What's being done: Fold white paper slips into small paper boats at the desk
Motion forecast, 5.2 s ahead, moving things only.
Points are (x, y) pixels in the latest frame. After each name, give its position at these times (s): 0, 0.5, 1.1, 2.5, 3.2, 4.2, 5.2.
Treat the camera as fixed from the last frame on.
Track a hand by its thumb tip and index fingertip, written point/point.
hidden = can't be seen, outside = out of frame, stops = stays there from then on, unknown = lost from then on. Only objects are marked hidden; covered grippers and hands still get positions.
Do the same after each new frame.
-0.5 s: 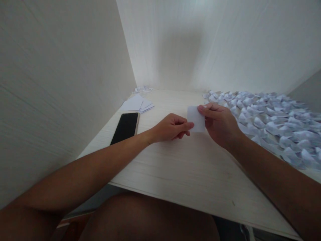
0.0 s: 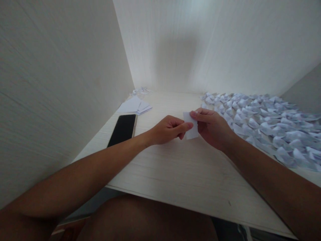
white paper slip: (191, 125) (189, 128) (191, 121) (188, 107) (187, 112) stops
left hand: (199, 122)/(180, 137) (195, 118)/(173, 134) (182, 125)/(188, 113) (184, 112)/(183, 110) (189, 112)/(184, 106) (190, 109)/(183, 106) (191, 109)/(183, 107)
right hand: (189, 112)/(195, 119) (188, 114)/(192, 120) (192, 109)/(197, 115) (188, 115)/(188, 116) (188, 114)/(195, 111) (190, 110)/(188, 106) (191, 109)/(192, 105)

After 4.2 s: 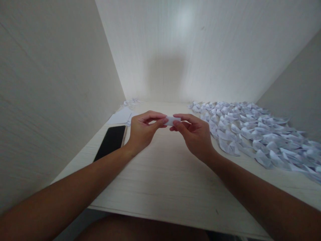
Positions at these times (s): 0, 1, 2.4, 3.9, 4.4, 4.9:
white paper slip: (172, 121) (173, 122) (172, 127) stops
left hand: (172, 119)/(166, 117) (173, 120)/(167, 118) (174, 128)/(168, 124) (172, 124)/(168, 126) (171, 125)/(164, 126) (171, 126)/(163, 127)
right hand: (172, 121)/(172, 117) (173, 120)/(175, 115) (169, 127)/(168, 128) (172, 124)/(172, 129) stops

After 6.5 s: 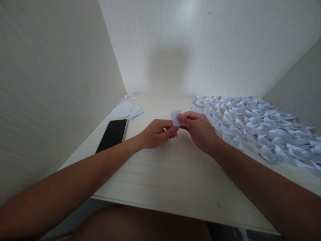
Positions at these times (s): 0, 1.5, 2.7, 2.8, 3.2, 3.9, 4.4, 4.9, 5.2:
white paper slip: (177, 118) (174, 123) (176, 117) (175, 115) (174, 114) (175, 116) (177, 119) (174, 122) (175, 128)
left hand: (179, 128)/(174, 136) (173, 120)/(165, 134) (176, 122)/(175, 120) (176, 120)/(174, 119) (177, 120)/(173, 118) (176, 120)/(174, 106) (176, 117)/(176, 111) (175, 117)/(170, 117) (174, 122)/(166, 125)
right hand: (176, 114)/(178, 122) (173, 119)/(176, 125) (176, 114)/(179, 122) (179, 113)/(179, 119) (180, 113)/(182, 112) (181, 109)/(178, 117) (181, 110)/(176, 115) (174, 116)/(174, 112) (173, 122)/(175, 117)

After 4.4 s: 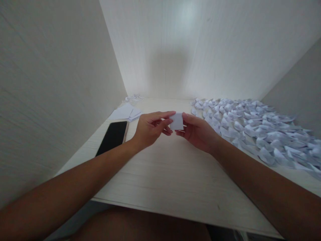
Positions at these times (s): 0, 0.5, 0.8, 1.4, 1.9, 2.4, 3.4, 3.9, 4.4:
white paper slip: (177, 122) (174, 125) (175, 130) (169, 138) stops
left hand: (176, 120)/(176, 114) (175, 120)/(170, 120) (174, 124)/(166, 127) (165, 131)/(165, 131) (165, 134)/(170, 135) (167, 137)/(171, 140) stops
right hand: (180, 113)/(176, 117) (174, 119)/(174, 114) (173, 124)/(174, 119) (171, 137)/(170, 135) (170, 138)/(170, 137) (171, 138)/(170, 137) (171, 139)/(170, 137) (171, 139)/(169, 137) (171, 138)/(171, 139)

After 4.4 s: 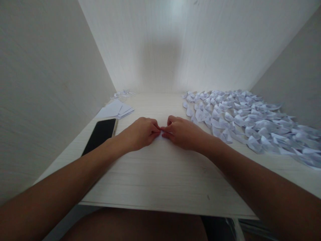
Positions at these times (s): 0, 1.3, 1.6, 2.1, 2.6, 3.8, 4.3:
left hand: (158, 133)/(161, 136) (158, 131)/(161, 132) (160, 133)/(161, 133) (161, 134)/(162, 132) (162, 133)/(161, 132) (159, 135)/(158, 136) (159, 142)/(158, 138)
right hand: (162, 133)/(163, 133) (163, 133)/(163, 133) (162, 134)/(162, 122) (166, 133)/(165, 127) (168, 130)/(165, 130) (168, 133)/(159, 137) (167, 131)/(159, 130)

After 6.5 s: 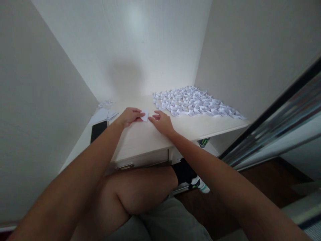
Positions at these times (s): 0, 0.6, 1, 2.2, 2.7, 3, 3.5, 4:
white paper slip: (144, 117) (129, 115) (131, 115) (130, 115) (129, 114) (130, 115) (131, 116) (132, 114)
left hand: (149, 116)/(143, 115) (133, 116)/(128, 111) (136, 115)/(132, 111) (134, 116)/(130, 113) (133, 114)/(129, 112) (134, 115)/(130, 113) (132, 115)/(131, 115) (135, 116)/(131, 114)
right hand: (148, 118)/(152, 112) (133, 114)/(131, 110) (134, 114)/(130, 111) (133, 114)/(132, 110) (132, 113)/(133, 112) (131, 114)/(134, 113) (135, 117)/(130, 116) (132, 114)/(134, 114)

